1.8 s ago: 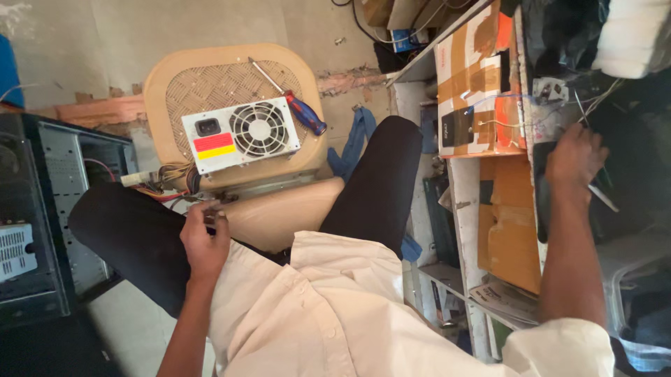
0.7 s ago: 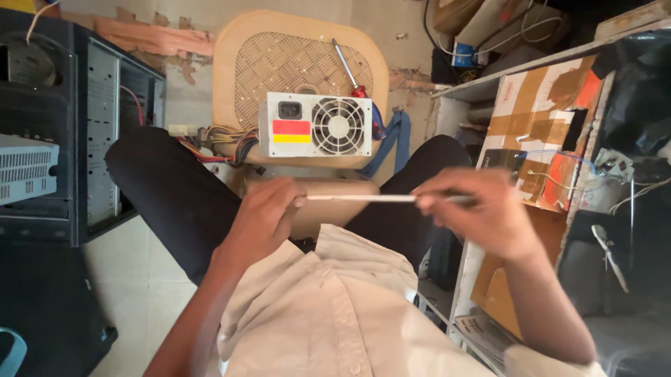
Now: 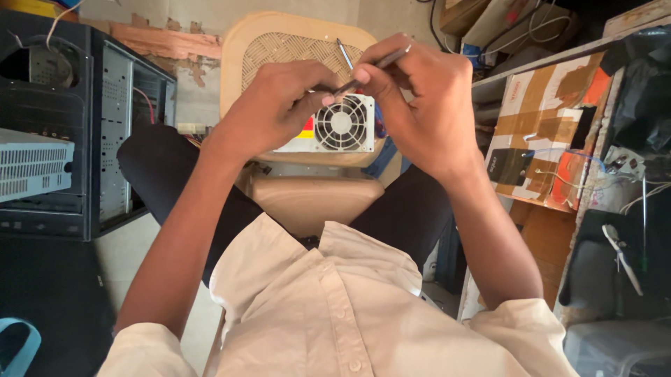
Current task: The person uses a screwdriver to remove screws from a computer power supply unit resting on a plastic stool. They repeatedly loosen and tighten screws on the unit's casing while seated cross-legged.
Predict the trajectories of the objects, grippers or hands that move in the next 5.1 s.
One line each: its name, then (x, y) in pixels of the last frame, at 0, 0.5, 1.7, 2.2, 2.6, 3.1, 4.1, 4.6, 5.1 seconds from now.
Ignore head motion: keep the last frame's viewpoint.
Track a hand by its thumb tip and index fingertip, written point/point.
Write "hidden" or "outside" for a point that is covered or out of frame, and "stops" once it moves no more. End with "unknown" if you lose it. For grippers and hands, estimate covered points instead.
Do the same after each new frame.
red and blue screwdriver handle: (379, 124) (379, 124) (379, 124) (379, 124) (379, 124) (379, 124) (400, 202) (392, 266) (425, 239)
long metal screwdriver shaft: (365, 71) (366, 75) (366, 55) (369, 53) (372, 84) (329, 109) (367, 135) (71, 158) (323, 202)
short metal screwdriver shaft: (344, 53) (344, 53) (344, 53) (344, 53) (344, 53) (344, 53) (377, 141) (64, 155) hidden
left hand: (332, 99)/(336, 85) (333, 99)/(335, 85) (335, 95)/(331, 81) (337, 95)/(337, 85) (350, 127)/(369, 119) (324, 146)/(340, 130) (383, 171)/(391, 158) (47, 135)/(40, 143) (335, 207)/(334, 199)
right hand: (358, 63)/(368, 71) (357, 69)/(362, 71) (357, 55)/(362, 52) (363, 56)/(370, 47) (371, 48)/(384, 47) (393, 77)/(395, 65) (388, 219)/(382, 195) (377, 279)/(379, 264) (399, 250)/(408, 244)

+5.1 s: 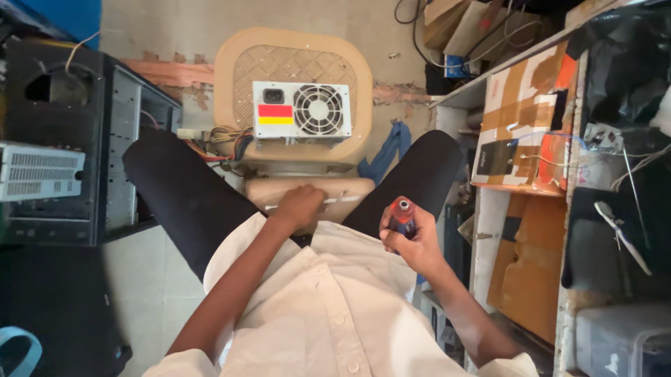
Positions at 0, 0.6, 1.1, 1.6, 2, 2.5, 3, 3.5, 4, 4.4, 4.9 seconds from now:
red and blue screwdriver handle: (403, 218) (401, 218) (390, 227) (372, 236) (376, 237) (373, 246) (367, 244) (353, 250) (340, 246) (339, 243) (337, 233)
long metal screwdriver shaft: (312, 203) (322, 224) (287, 232) (285, 240) (276, 240) (264, 257) (259, 261) (147, 165) (155, 172) (156, 166) (215, 158)
left hand: (324, 207)/(324, 200) (313, 230)/(309, 231) (300, 238)/(298, 233) (315, 247)/(302, 247) (300, 252)/(296, 248) (298, 269)/(297, 257) (315, 269)/(311, 259) (122, 167)/(165, 194) (130, 172)/(173, 189) (130, 170)/(177, 182) (225, 176)/(250, 190)
right hand: (380, 232)/(388, 224) (389, 233)/(390, 209) (390, 242)/(382, 214) (375, 260)/(366, 227) (373, 265)/(359, 236) (376, 275)/(360, 244) (373, 275)/(356, 249) (353, 282)/(346, 248) (338, 282)/(337, 245) (335, 280)/(337, 244) (328, 261)/(339, 223)

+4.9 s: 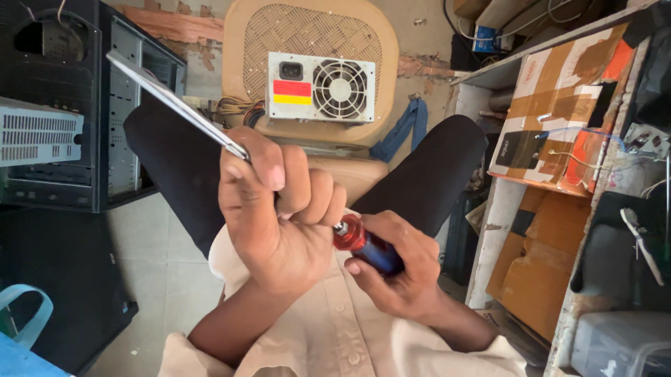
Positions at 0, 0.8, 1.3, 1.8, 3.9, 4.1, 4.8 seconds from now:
red and blue screwdriver handle: (368, 245) (405, 251) (424, 249) (416, 248) hidden hidden (541, 76)
long metal screwdriver shaft: (231, 145) (295, 214) (267, 238) (249, 234) (341, 50) (332, 49) (429, 95)
grey computer power supply: (321, 88) (321, 88) (321, 88) (321, 88) (321, 88) (321, 88) (313, 99)
left hand: (241, 169)/(270, 185) (269, 222)/(262, 219) (265, 244)/(266, 229) (238, 248)/(263, 224) (341, 43)/(340, 40) (337, 72)/(328, 36) (313, 142)/(284, 68)
right hand: (346, 259)/(363, 220) (388, 268)/(392, 230) (404, 266)/(415, 225) (400, 260)/(407, 218) unknown

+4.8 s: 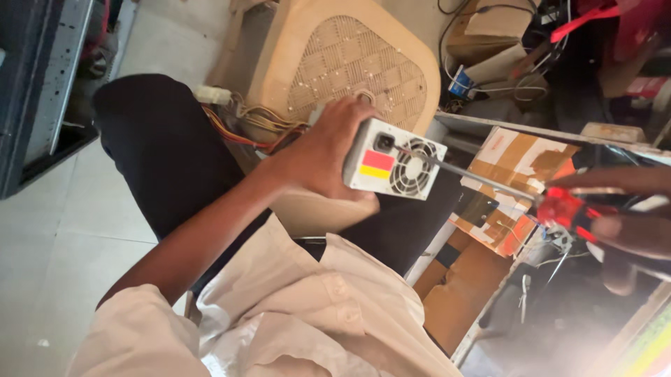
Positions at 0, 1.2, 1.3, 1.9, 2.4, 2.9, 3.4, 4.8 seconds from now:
red and blue screwdriver handle: (577, 215) (620, 258) (618, 262) (638, 255) (603, 251) (493, 247) (419, 264) (371, 254)
long metal screwdriver shaft: (470, 175) (494, 201) (493, 203) (504, 208) (488, 194) (445, 196) (394, 210) (440, 278)
grey computer power supply: (394, 161) (393, 162) (393, 161) (391, 155) (397, 155) (423, 163) stops
left hand: (368, 195)/(377, 117) (368, 198)/(380, 125) (368, 197)/(380, 123) (362, 192)/(380, 120) (368, 189)/(384, 119) (383, 197)/(405, 113) (434, 266)/(430, 239) (377, 280)/(375, 267)
right hand: (585, 224)/(564, 185) (568, 242)/(583, 204) (572, 247)/(587, 210) (588, 271)/(599, 240) (556, 245)/(568, 216) (478, 248)/(489, 227) (412, 272)/(422, 252) (440, 280)/(436, 277)

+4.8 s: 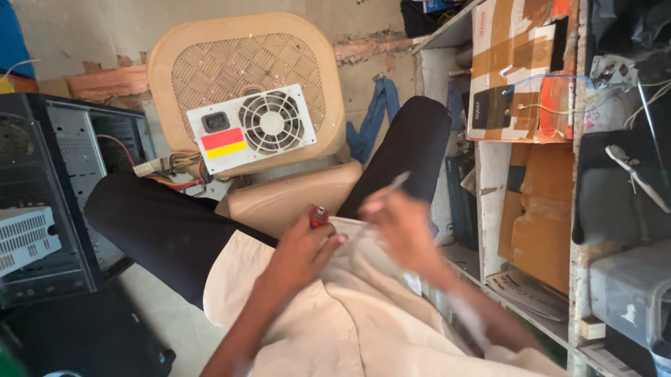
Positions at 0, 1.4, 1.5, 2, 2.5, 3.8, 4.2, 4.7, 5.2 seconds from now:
red and blue screwdriver handle: (318, 220) (308, 213) (307, 213) (271, 189) (283, 224) (304, 285) (287, 335) outside outside
long metal screwdriver shaft: (377, 204) hidden hidden hidden hidden hidden hidden (658, 201) (658, 201)
short metal screwdriver shaft: hidden hidden hidden (293, 187) (350, 207) (358, 216) (379, 281) (381, 342) outside
left hand: (335, 239)/(331, 229) (306, 229)/(303, 226) (305, 229)/(302, 227) (290, 210)/(286, 200) (310, 245)/(302, 240) (331, 319)/(316, 311) outside/(293, 372) outside outside
right hand: (377, 205)/(373, 205) (430, 154)/(439, 142) (398, 168)/(404, 155) (344, 197)/(344, 190) (352, 189)/(349, 202) (362, 195)/(363, 207) (419, 275)/(395, 274) (427, 336)/(408, 321) (414, 374)/(408, 370)

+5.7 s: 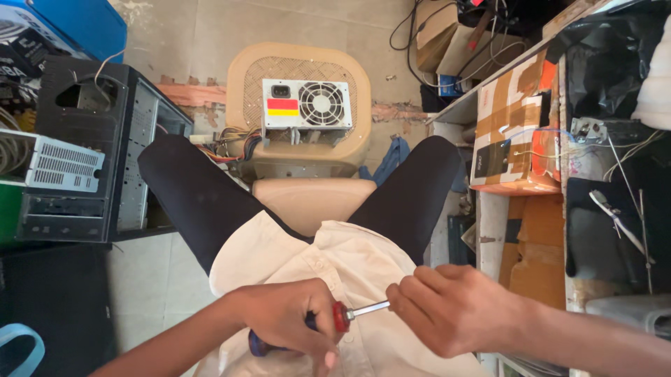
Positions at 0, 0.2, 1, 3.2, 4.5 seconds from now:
red and blue screwdriver handle: (304, 327) (312, 326) (360, 231) (467, 117) (410, 100)
short metal screwdriver shaft: (382, 306) (372, 310) (326, 194) (383, 91) (355, 112)
left hand: (331, 363)/(324, 372) (344, 362)/(334, 372) (384, 271)/(388, 217) (328, 125)/(325, 80) (342, 138)/(341, 80)
right hand: (414, 308)/(397, 286) (402, 316)/(386, 291) (350, 247)/(357, 216) (469, 125)/(486, 106) (405, 105)/(428, 74)

